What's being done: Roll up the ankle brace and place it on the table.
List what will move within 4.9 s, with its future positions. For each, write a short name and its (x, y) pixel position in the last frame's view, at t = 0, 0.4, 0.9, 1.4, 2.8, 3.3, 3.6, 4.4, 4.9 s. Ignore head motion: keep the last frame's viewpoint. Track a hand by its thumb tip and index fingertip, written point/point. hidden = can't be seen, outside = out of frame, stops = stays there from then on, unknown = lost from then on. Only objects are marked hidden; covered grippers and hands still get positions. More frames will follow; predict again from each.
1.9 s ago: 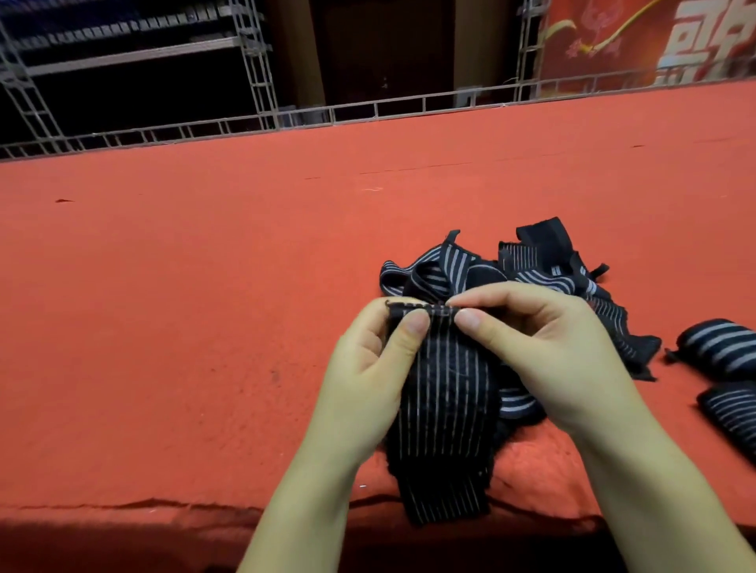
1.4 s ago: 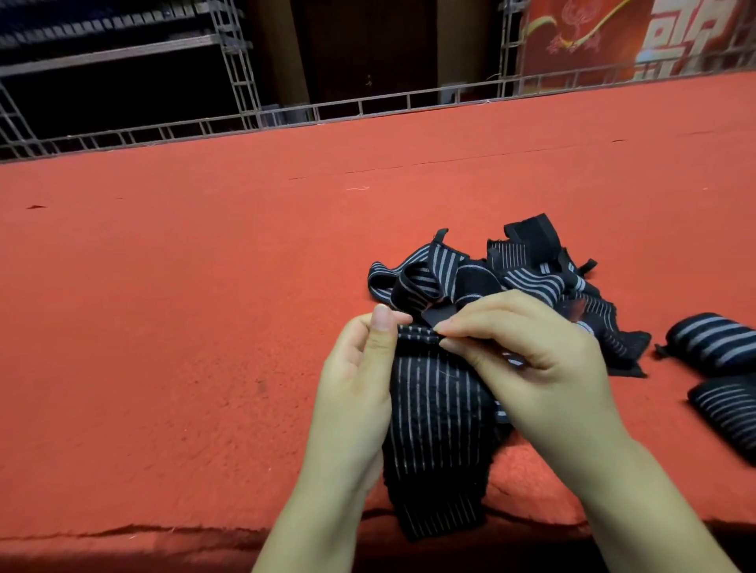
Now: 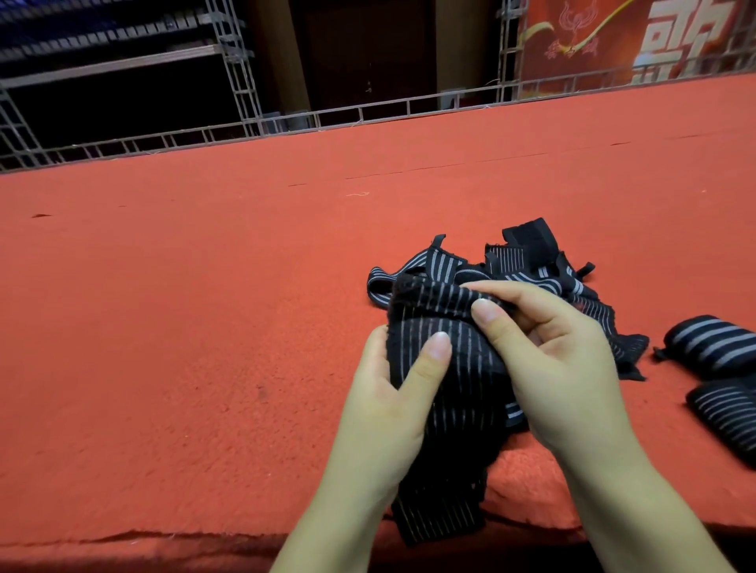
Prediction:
black ankle brace with thin stripes: (455, 372) (441, 374) (427, 391) (455, 385) (447, 395) (452, 388) (439, 382) (439, 388) (457, 374)
left hand: (454, 337)/(442, 322) (433, 307)/(443, 322) (420, 318)/(429, 336) (431, 339)/(450, 332) (435, 343)/(435, 328) (444, 326)/(446, 328) (434, 320)/(440, 336) (408, 338)/(428, 323) (432, 336)/(449, 340)
right hand: (470, 304)/(459, 291) (468, 302)/(452, 277) (448, 336)/(423, 306) (464, 324)/(453, 315) (464, 338)/(448, 331) (456, 326)/(458, 305) (449, 334)/(456, 311) (459, 333)/(453, 326) (475, 330)/(484, 313)

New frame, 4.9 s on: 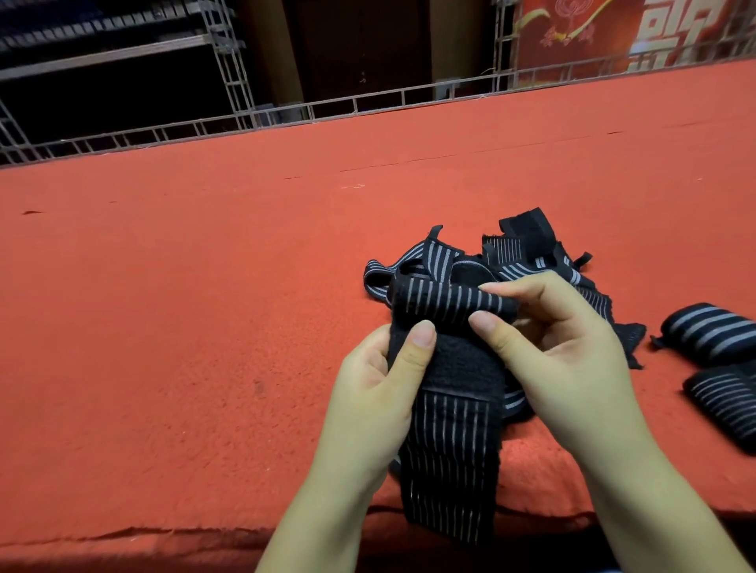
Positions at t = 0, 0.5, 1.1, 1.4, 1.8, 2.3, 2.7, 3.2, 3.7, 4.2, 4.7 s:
black ankle brace with thin stripes: (455, 366) (446, 377) (441, 369) (440, 363) (430, 370) (443, 367) (459, 354) (439, 361) (422, 365) (443, 367) (449, 347)
left hand: (429, 328)/(446, 332) (404, 320)/(441, 334) (421, 332)/(435, 329) (432, 320)/(440, 331) (411, 291)/(432, 338) (410, 327)/(422, 324) (449, 333)/(441, 316) (409, 323)/(440, 339) (403, 309)/(433, 336) (422, 340)/(429, 326) (431, 334)/(436, 344)
right hand: (473, 321)/(482, 304) (453, 355)/(451, 314) (473, 328)/(465, 312) (464, 324)/(469, 300) (439, 351)/(451, 321) (462, 332)/(429, 320) (479, 330)/(456, 299) (468, 333)/(464, 287) (440, 369)/(429, 316) (462, 331)/(442, 321) (469, 325)/(476, 292)

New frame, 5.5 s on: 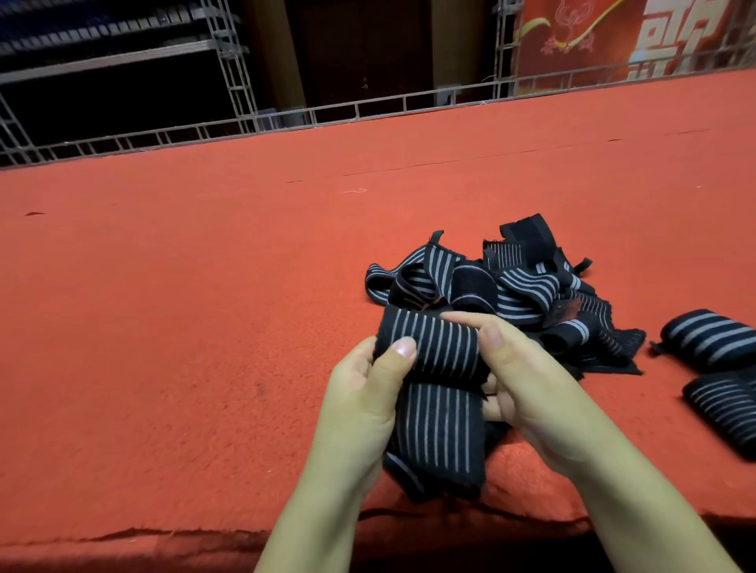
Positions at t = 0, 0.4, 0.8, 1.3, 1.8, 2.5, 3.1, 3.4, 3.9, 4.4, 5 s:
black ankle brace with thin stripes: (433, 372) (454, 353) (439, 364) (517, 391) outside (751, 319) outside stops
black ankle brace with wide grey stripes: (528, 288) (528, 288) (528, 288) (528, 288) (528, 288) (528, 288) (528, 288) (524, 302) (531, 215) (523, 224) (539, 247)
left hand: (416, 343)/(430, 343) (431, 353)/(443, 359) (426, 354)/(441, 351) (482, 423)/(502, 348) (639, 376)/(651, 351) (659, 364)/(669, 348) (506, 350)/(509, 334) (443, 357)/(443, 339) (519, 272)/(487, 235) (531, 254)/(514, 254) (518, 268)/(519, 281)
right hand: (474, 338)/(430, 322) (480, 354)/(468, 306) (465, 376)/(447, 325) (527, 411)/(521, 369) outside (755, 329)/outside (529, 299)/(544, 268) (541, 287)/(545, 285) (555, 183)/(547, 223) (527, 237)/(534, 255) (536, 280)/(546, 258)

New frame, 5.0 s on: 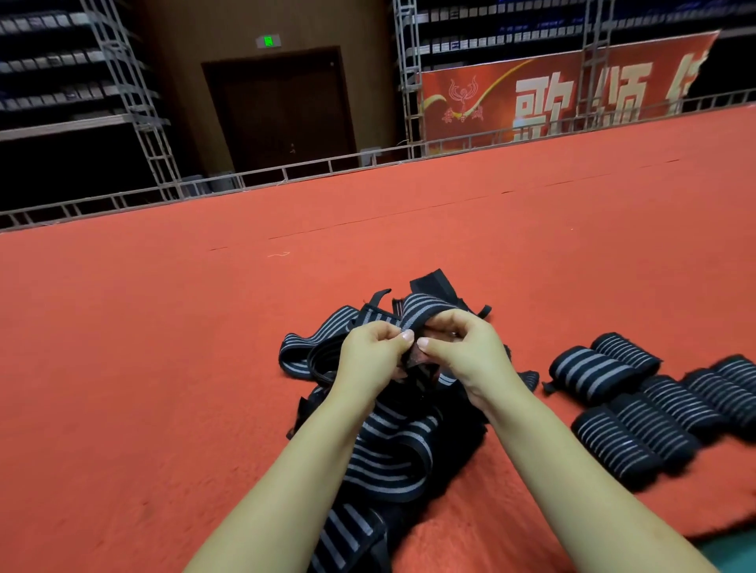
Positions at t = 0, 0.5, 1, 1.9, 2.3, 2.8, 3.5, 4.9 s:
black ankle brace with wide grey stripes: (419, 313) (369, 345) (350, 246) (248, 445) (237, 516) (226, 511) (234, 538) (225, 542)
black ankle brace with wide grey stripes: hidden hidden (345, 340) (345, 340) (317, 376) (342, 371) (326, 373) (321, 321)
left hand: (406, 334)/(407, 347) (319, 269)/(329, 278) (260, 151)/(286, 156) (226, 415)/(267, 374) (308, 405)/(305, 385) (239, 439)/(225, 436) (287, 460)/(287, 446) (306, 375)/(309, 382)
right hand: (421, 345)/(424, 325) (505, 381)/(494, 370) (399, 368)/(413, 325) (350, 453)/(351, 453) (301, 377)/(326, 378) (385, 350)/(384, 361) (350, 362)/(344, 357) (347, 273)/(345, 270)

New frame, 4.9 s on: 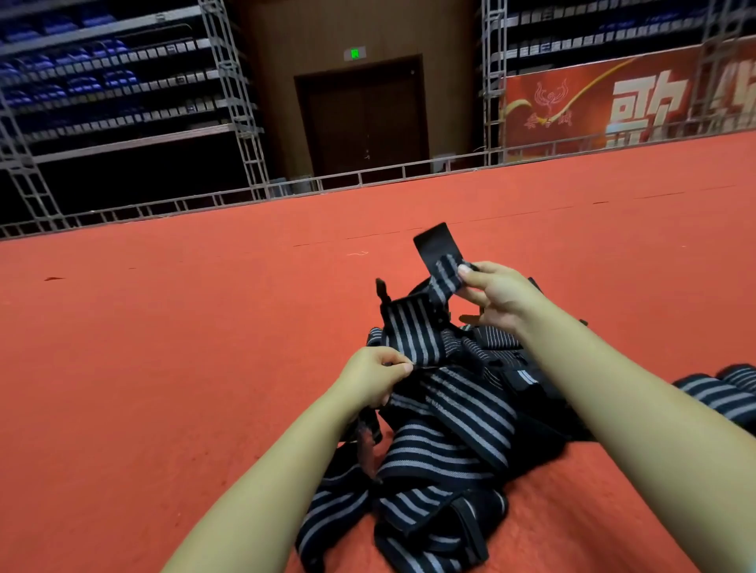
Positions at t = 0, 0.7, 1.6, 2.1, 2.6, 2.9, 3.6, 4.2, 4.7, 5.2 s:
black ankle brace with wide grey stripes: (333, 502) (336, 425) (322, 388) (313, 362) (310, 389) (317, 436) (347, 457) (363, 480) (364, 488) (328, 529)
black ankle brace with wide grey stripes: (419, 317) (378, 253) hidden hidden (350, 388) (416, 397) (398, 449) (395, 444) (390, 440) (336, 377)
left hand: (407, 365)/(410, 372) (358, 302)/(359, 313) unknown
right hand: (455, 272)/(453, 270) (427, 137)/(420, 134) unknown

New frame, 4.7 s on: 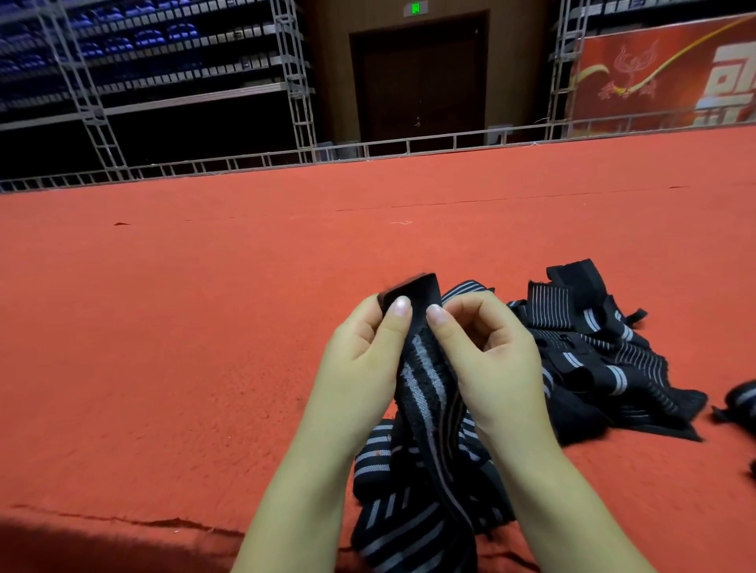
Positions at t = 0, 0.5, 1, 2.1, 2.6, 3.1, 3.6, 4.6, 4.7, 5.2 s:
black ankle brace with wide grey stripes: (408, 431) (373, 461) (338, 437) hidden hidden hidden (364, 424) (360, 392) (357, 375) (368, 403)
black ankle brace with wide grey stripes: (431, 396) (384, 329) (383, 290) (384, 287) (392, 316) (413, 321) (398, 383) (417, 411) (428, 389) (543, 293)
left hand: (406, 298)/(433, 300) (352, 189)/(375, 203) (379, 265)/(325, 181) (366, 269)/(368, 275) (398, 322)/(364, 276) (353, 328)/(387, 342) (372, 309)/(389, 306) (370, 333)/(359, 332) (341, 324)/(332, 323) (351, 341)/(344, 338)
right hand: (429, 309)/(435, 327) (394, 308)/(426, 223) (418, 204)/(433, 193) (400, 182)/(407, 141) (404, 229)/(396, 197) (432, 242)/(435, 212) (419, 327)/(428, 310) (422, 344)/(430, 334) (459, 312)/(466, 305) (625, 200)/(634, 200)

